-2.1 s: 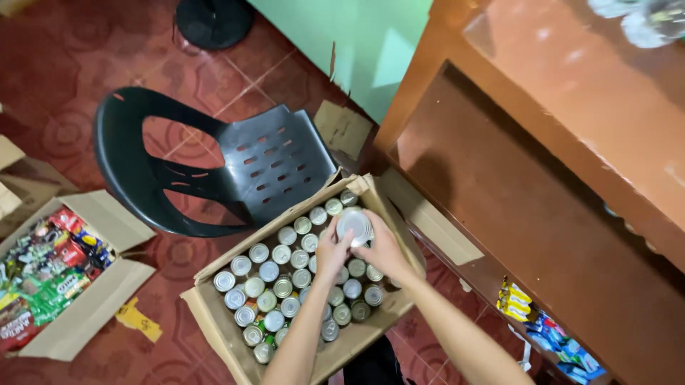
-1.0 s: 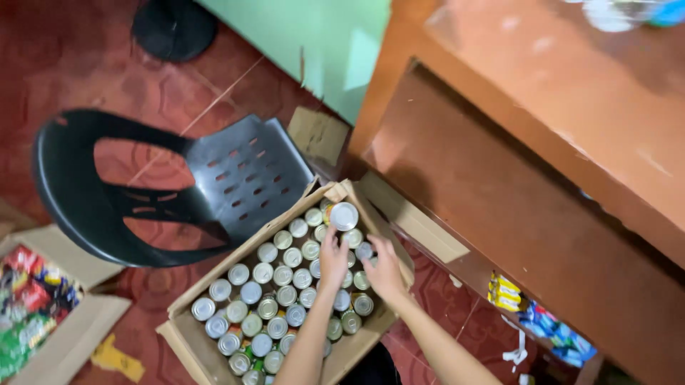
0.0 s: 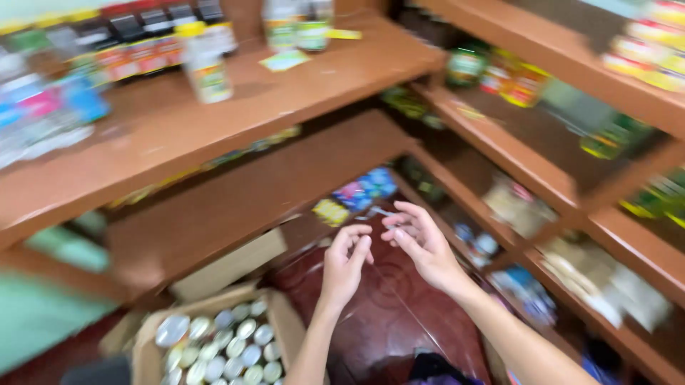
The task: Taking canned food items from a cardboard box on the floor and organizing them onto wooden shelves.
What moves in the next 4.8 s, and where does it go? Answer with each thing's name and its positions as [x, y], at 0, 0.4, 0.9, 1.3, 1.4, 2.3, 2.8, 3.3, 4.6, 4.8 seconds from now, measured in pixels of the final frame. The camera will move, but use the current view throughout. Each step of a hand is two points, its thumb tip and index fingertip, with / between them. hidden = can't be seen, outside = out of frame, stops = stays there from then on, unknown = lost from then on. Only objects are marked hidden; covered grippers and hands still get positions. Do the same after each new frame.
large red and yellow Alaska milk can: hidden outside outside outside outside [651, 193] [429, 233] [284, 301] [217, 323] [213, 322]
left hand: [369, 241]/[371, 235] [573, 226]/[581, 217] outside outside outside [668, 211]/[648, 172] [434, 260]/[408, 224] [291, 321]/[261, 301] [238, 335]/[215, 339] [234, 333]/[210, 332]
right hand: [398, 234]/[396, 206] [618, 240]/[627, 209] outside outside outside outside [434, 251]/[446, 210] [287, 325]/[276, 275] [216, 331]/[201, 309] [220, 328]/[206, 315]

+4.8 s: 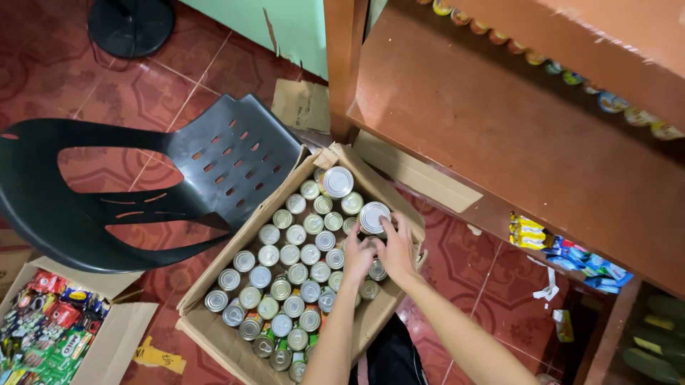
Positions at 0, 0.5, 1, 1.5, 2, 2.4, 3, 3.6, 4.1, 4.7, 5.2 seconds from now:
left hand: [376, 250]/[361, 218] [385, 276]/[381, 249] outside outside unknown
right hand: [376, 241]/[382, 217] [415, 304]/[429, 275] outside outside unknown

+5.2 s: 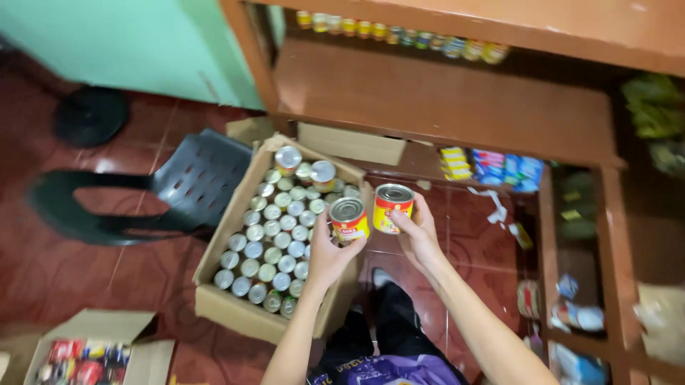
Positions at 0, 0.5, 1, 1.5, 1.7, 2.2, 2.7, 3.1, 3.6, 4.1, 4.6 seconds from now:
small red and yellow Alaska milk can: [349, 219] [295, 202] [272, 180] [268, 173] [267, 172] hidden hidden hidden hidden hidden hidden
small red and yellow Alaska milk can: [393, 207] [333, 187] [307, 159] [283, 163] [272, 160] [269, 163] [266, 172] stops
left hand: [364, 236]/[336, 204] [311, 208]/[282, 200] [281, 187]/[260, 178] [276, 187]/[256, 175] [277, 190]/[257, 180] [282, 190]/[262, 175] [287, 187]/[264, 174] [292, 192]/[270, 185] [293, 197]/[299, 197] [441, 206]/[447, 203] outside
right hand: [394, 212]/[398, 192] [332, 194]/[338, 173] [302, 168]/[307, 140] [283, 172]/[280, 144] [270, 167]/[268, 149] [268, 170]/[270, 159] [281, 177]/[276, 158] [287, 186]/[286, 170] [329, 192]/[330, 174] [487, 229]/[490, 210] outside

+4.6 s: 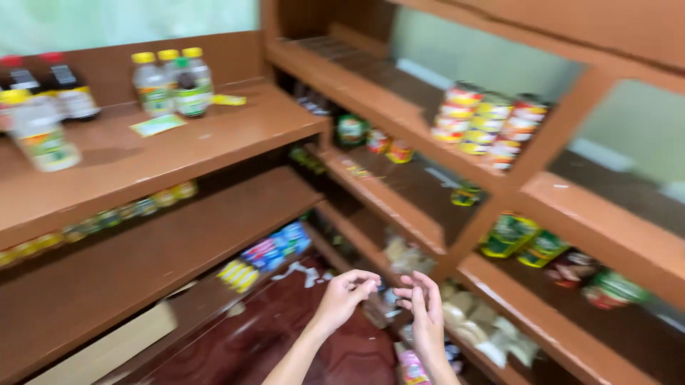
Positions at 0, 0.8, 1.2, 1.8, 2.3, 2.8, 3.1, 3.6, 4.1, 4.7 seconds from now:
small red and yellow Alaska milk can: hidden outside outside outside [527, 258] [325, 330] [237, 357] outside outside outside
small red and yellow Alaska milk can: hidden outside outside outside [613, 279] [370, 315] [282, 331] [176, 376] outside outside
left hand: [371, 283]/[376, 279] outside outside outside [540, 262]/[526, 246] [330, 327]/[328, 317] [238, 356]/[236, 341] outside outside outside
right hand: [419, 288]/[414, 274] outside outside outside [592, 289]/[634, 262] [374, 316]/[375, 285] [285, 332]/[287, 299] [172, 382]/[184, 339] outside outside

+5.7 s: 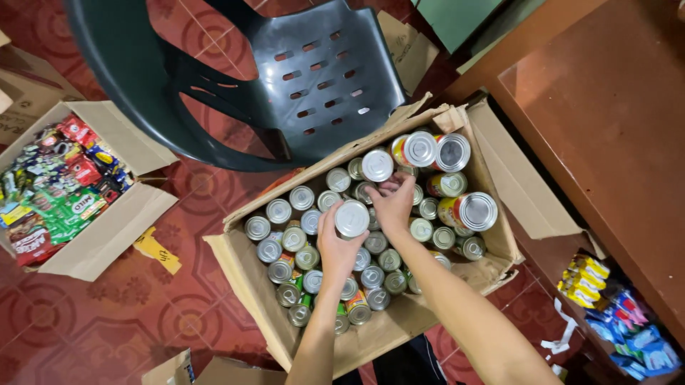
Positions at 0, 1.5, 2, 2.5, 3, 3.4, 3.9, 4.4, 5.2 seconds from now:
small red and yellow Alaska milk can: [351, 219] [375, 168] stops
left hand: [368, 235]/[341, 202] [397, 205]/[355, 182] [406, 294]/[396, 266] outside unknown
right hand: [367, 187]/[394, 174] [410, 207]/[425, 182] [439, 305]/[453, 275] outside unknown

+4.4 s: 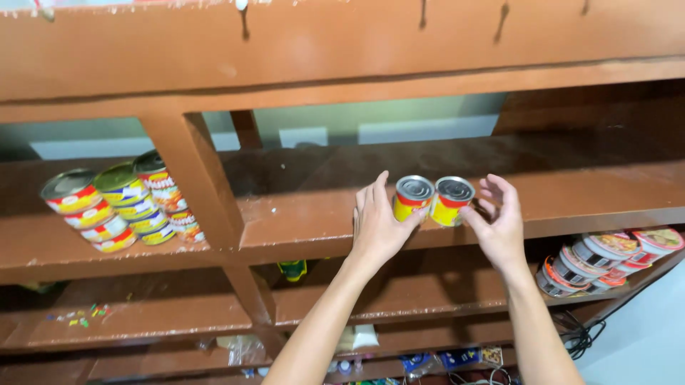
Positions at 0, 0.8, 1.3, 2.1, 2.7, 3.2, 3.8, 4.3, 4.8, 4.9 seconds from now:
small red and yellow Alaska milk can: [412, 199] [396, 218] [217, 357] outside hidden hidden hidden hidden hidden hidden
small red and yellow Alaska milk can: [451, 201] [443, 209] [276, 322] outside hidden hidden hidden hidden hidden hidden
left hand: [424, 212]/[384, 170] [411, 224]/[388, 208] [216, 352]/[220, 337] outside unknown
right hand: [467, 205]/[492, 178] [437, 225]/[441, 195] [278, 325]/[285, 283] outside unknown

